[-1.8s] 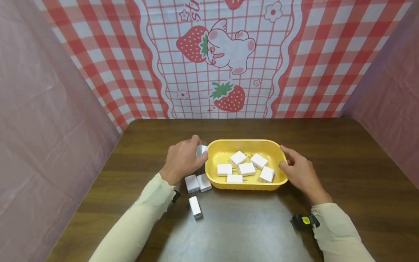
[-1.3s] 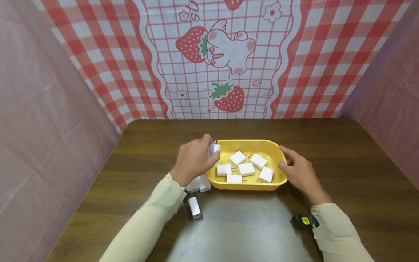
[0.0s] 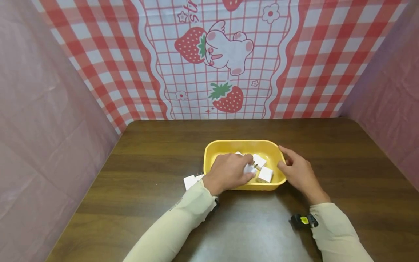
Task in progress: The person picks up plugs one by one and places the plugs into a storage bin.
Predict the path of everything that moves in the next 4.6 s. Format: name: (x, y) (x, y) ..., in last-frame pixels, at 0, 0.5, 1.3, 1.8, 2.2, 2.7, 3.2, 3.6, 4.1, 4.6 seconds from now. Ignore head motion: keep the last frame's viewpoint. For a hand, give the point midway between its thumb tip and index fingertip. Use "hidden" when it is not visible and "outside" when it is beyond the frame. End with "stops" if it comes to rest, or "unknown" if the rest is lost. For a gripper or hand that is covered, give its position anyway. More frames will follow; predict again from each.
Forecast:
white plug adapter: (249, 170) (258, 176) (252, 178) stops
left hand: (256, 169) (263, 176) (249, 168) (231, 168) (212, 170) (199, 180) (196, 184) (195, 186) (193, 185) (194, 177)

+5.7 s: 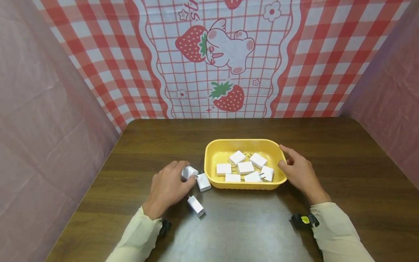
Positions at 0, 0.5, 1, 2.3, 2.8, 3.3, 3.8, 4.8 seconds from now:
white plug adapter: (190, 173) (190, 170) (199, 164) (224, 156) (225, 154) (226, 153) (226, 155) (227, 157)
left hand: (195, 170) (196, 167) (205, 162) (229, 153) (228, 155) stops

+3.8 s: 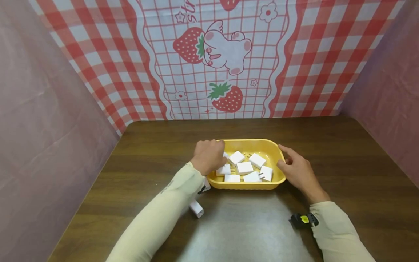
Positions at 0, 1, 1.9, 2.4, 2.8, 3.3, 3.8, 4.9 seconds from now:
left hand: (227, 154) (225, 157) (217, 148) (204, 152) (199, 158) (196, 166) (197, 176) (202, 200)

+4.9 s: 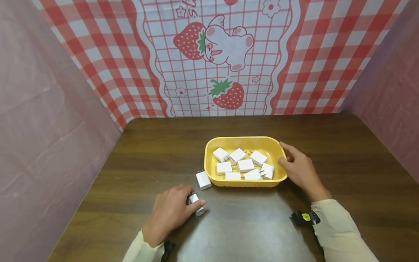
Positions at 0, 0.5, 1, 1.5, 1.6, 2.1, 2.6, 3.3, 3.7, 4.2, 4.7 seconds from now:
white plug adapter: (196, 203) (196, 203) (194, 205) (192, 206) (191, 206) (185, 206) (185, 206) (185, 203) (187, 198) (190, 190) (193, 183)
left hand: (203, 198) (205, 202) (203, 204) (199, 205) (198, 205) (191, 205) (191, 205) (191, 204) (193, 199) (195, 189) (198, 182)

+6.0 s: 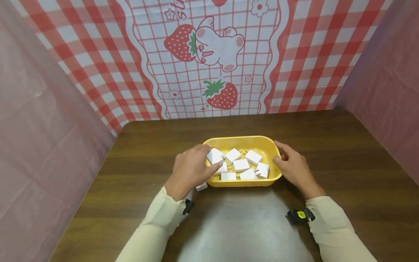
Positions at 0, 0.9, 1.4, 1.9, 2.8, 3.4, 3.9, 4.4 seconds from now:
white plug adapter: (215, 156) (237, 149) (249, 152) (250, 156) (245, 157) stops
left hand: (220, 158) (239, 153) (250, 156) (250, 161) (246, 151) (220, 143) (201, 151) (200, 167)

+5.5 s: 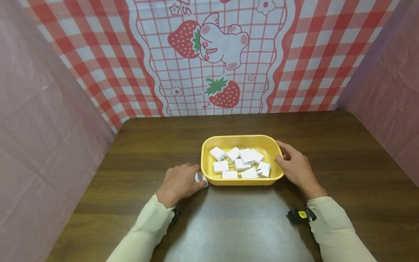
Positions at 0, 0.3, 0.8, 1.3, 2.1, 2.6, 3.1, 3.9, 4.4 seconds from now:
white plug adapter: (201, 178) (201, 179) (199, 179) (193, 177) (192, 165) (192, 153) (206, 147) (227, 156) (231, 159)
left hand: (205, 179) (205, 179) (202, 181) (196, 180) (197, 168) (195, 155) (211, 151) (229, 161) (232, 161)

